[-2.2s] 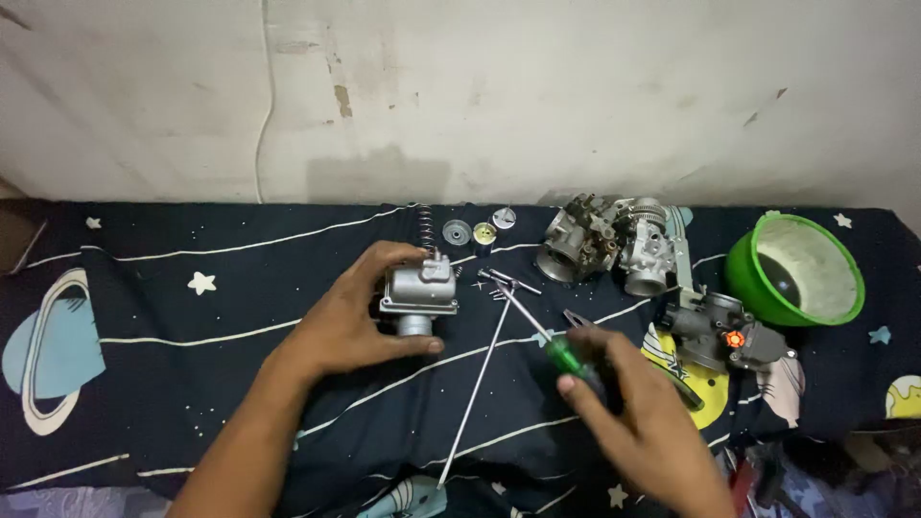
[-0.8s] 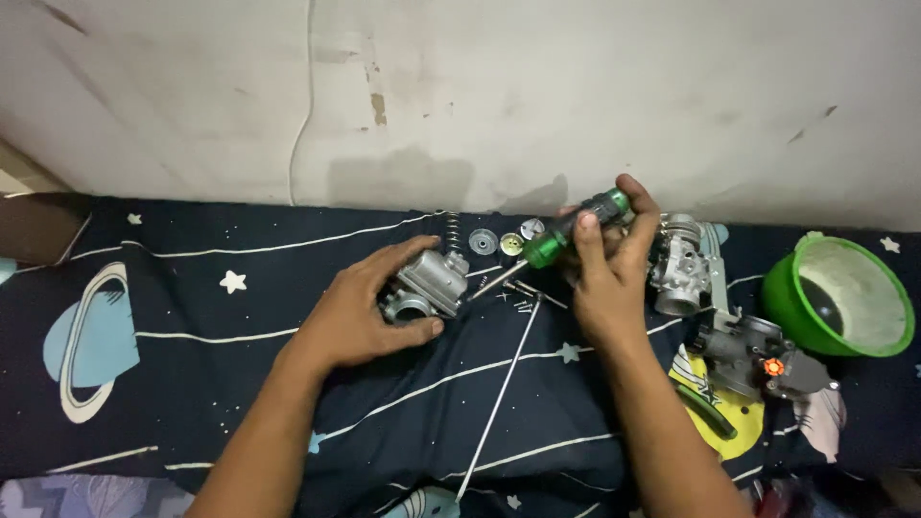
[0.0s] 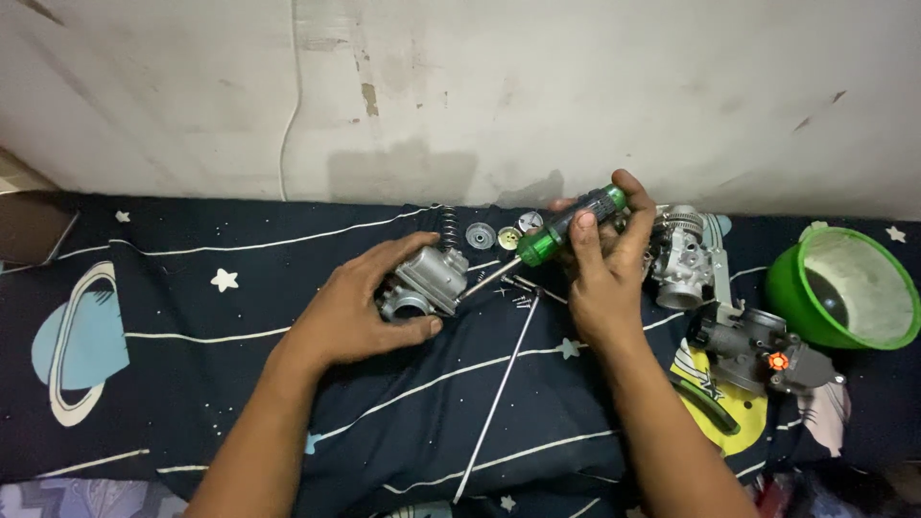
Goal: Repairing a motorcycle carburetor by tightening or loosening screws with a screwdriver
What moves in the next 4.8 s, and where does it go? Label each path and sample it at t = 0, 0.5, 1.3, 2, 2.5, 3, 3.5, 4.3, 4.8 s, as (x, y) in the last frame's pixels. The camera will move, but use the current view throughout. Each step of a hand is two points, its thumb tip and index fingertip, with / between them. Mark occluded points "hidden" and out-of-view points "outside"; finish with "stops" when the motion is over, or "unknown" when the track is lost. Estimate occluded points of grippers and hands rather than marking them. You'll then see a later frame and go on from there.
left hand: (436, 331)/(438, 239) (434, 329)/(439, 239) (433, 328)/(439, 238) (437, 332)/(441, 243) (439, 333)/(440, 242) (439, 336)/(440, 242) (439, 334)/(438, 245) (439, 335)/(439, 251) (448, 360)/(444, 247)
right hand: (588, 215)/(620, 178) (611, 213)/(623, 171) (595, 224)/(625, 174) (592, 227)/(627, 181) (589, 233)/(617, 173) (603, 229)/(617, 167) (587, 225)/(618, 183) stops

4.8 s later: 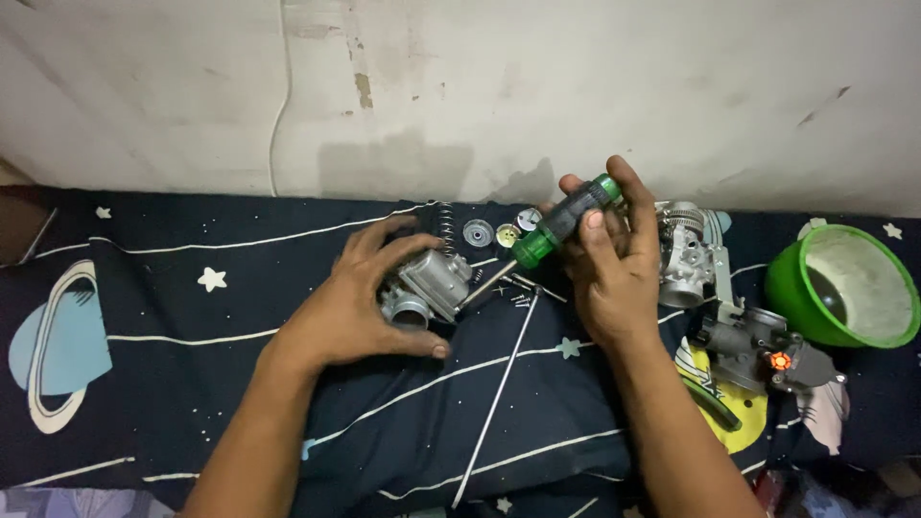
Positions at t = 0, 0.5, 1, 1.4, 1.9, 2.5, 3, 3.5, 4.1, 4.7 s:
silver carburetor with float bowl: (426, 288) (428, 286) (430, 286) (432, 288) (435, 294) (443, 304) stops
green and black screwdriver: (543, 242) (540, 237) (551, 238) (557, 238) (578, 236) (567, 280) (574, 335) (588, 366) (589, 361) (587, 394)
left hand: (447, 362)/(442, 245) (441, 336)/(441, 244) (435, 337)/(439, 247) (438, 341)/(444, 251) (449, 345)/(454, 251) (453, 360)/(465, 267) (461, 367)/(461, 262) stops
right hand: (588, 216)/(616, 165) (599, 213)/(617, 166) (593, 214)/(615, 174) (604, 209)/(619, 169) (619, 206)/(632, 161) (555, 226)/(558, 189) (516, 284)/(504, 254) (535, 317)/(537, 302) (545, 316)/(553, 287) (522, 319)/(525, 294)

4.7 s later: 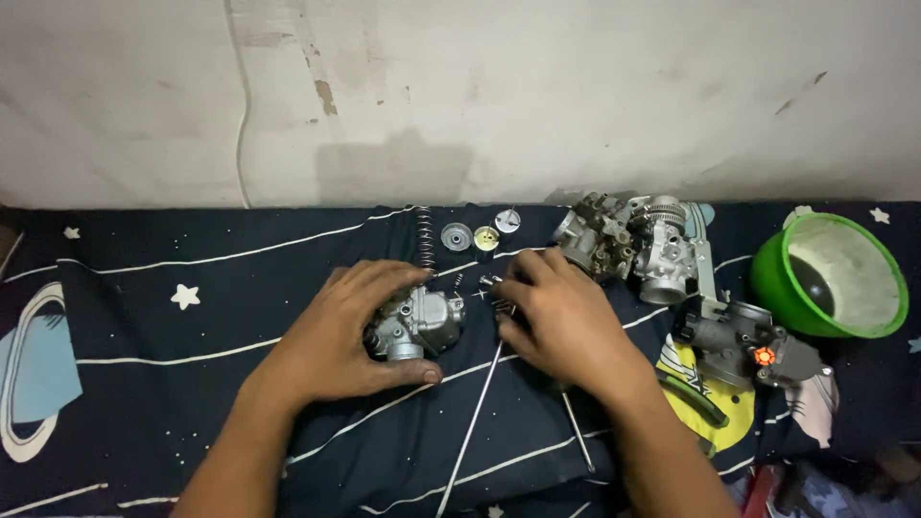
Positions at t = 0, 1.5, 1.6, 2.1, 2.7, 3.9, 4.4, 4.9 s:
green and black screwdriver: (560, 386) (560, 386) (560, 386) (560, 386) (560, 386) (546, 359) (540, 303) (554, 257)
left hand: (437, 385)/(429, 277) (423, 362)/(423, 290) stops
right hand: (501, 327)/(504, 301) (451, 301)/(442, 299) (445, 296)/(436, 293) (439, 293)/(432, 286) (442, 300)/(427, 298) (519, 343)/(540, 295) (540, 260)/(560, 206) (605, 234)/(640, 191)

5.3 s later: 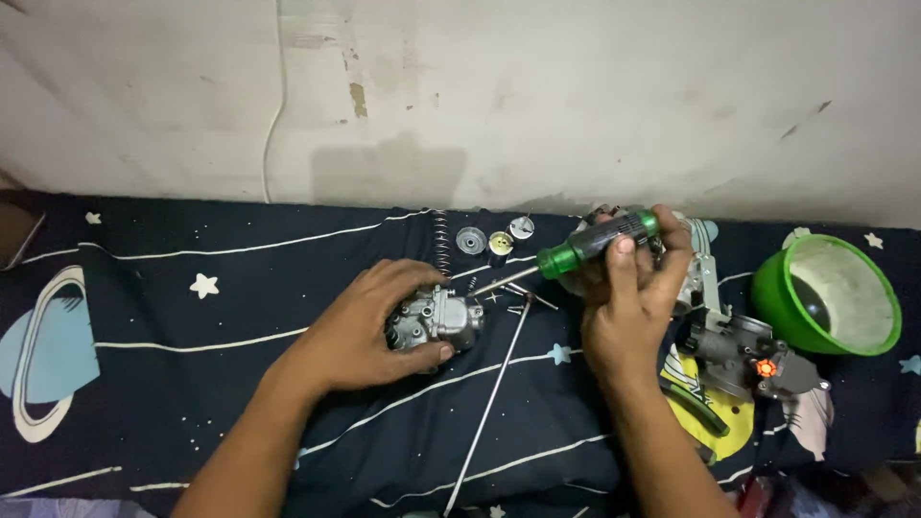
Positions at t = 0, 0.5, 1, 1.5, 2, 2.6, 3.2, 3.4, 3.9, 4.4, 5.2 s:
green and black screwdriver: (570, 256) (558, 257) (556, 257) (551, 255) (551, 252) stops
right hand: (625, 244)/(660, 215) (616, 243)/(648, 216) (617, 245)/(649, 219) (612, 244)/(641, 221) (614, 250)/(643, 221) (604, 253)/(638, 213) (615, 246)/(635, 216) (604, 252)/(634, 204) (606, 245)/(636, 209) (603, 255)/(638, 196) (603, 250)/(640, 223)

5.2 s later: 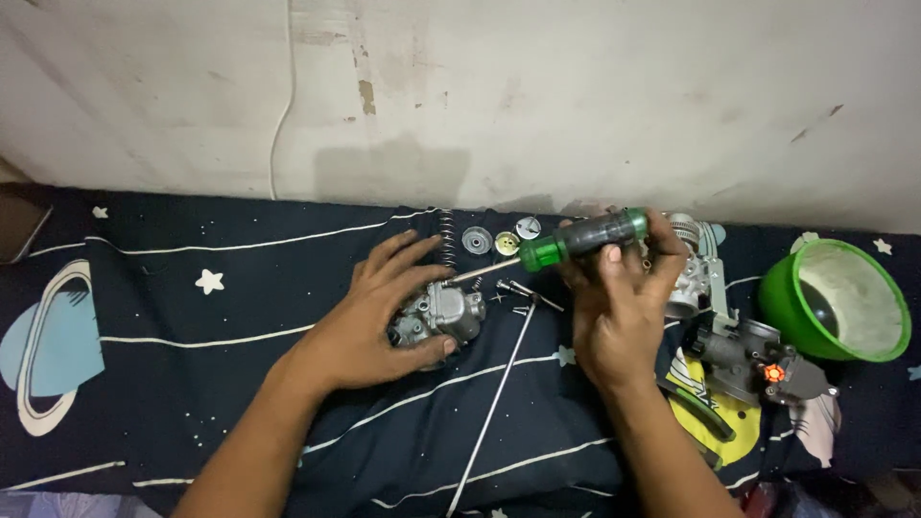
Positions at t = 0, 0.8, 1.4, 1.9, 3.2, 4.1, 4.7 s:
right hand: (612, 252)/(650, 224) (616, 252)/(652, 217) (606, 247)/(650, 216) (604, 259)/(650, 208) (601, 260)/(651, 209) (609, 257)/(649, 213) (608, 252)/(646, 205)

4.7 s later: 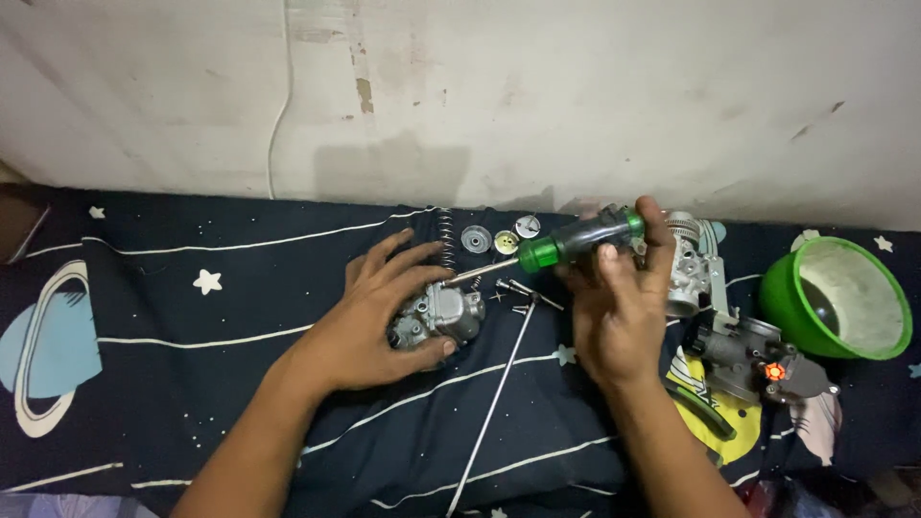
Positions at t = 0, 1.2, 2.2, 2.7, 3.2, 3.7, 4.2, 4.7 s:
right hand: (608, 250)/(646, 203) (600, 262)/(651, 198) (605, 253)/(646, 204) (618, 255)/(650, 222) stops

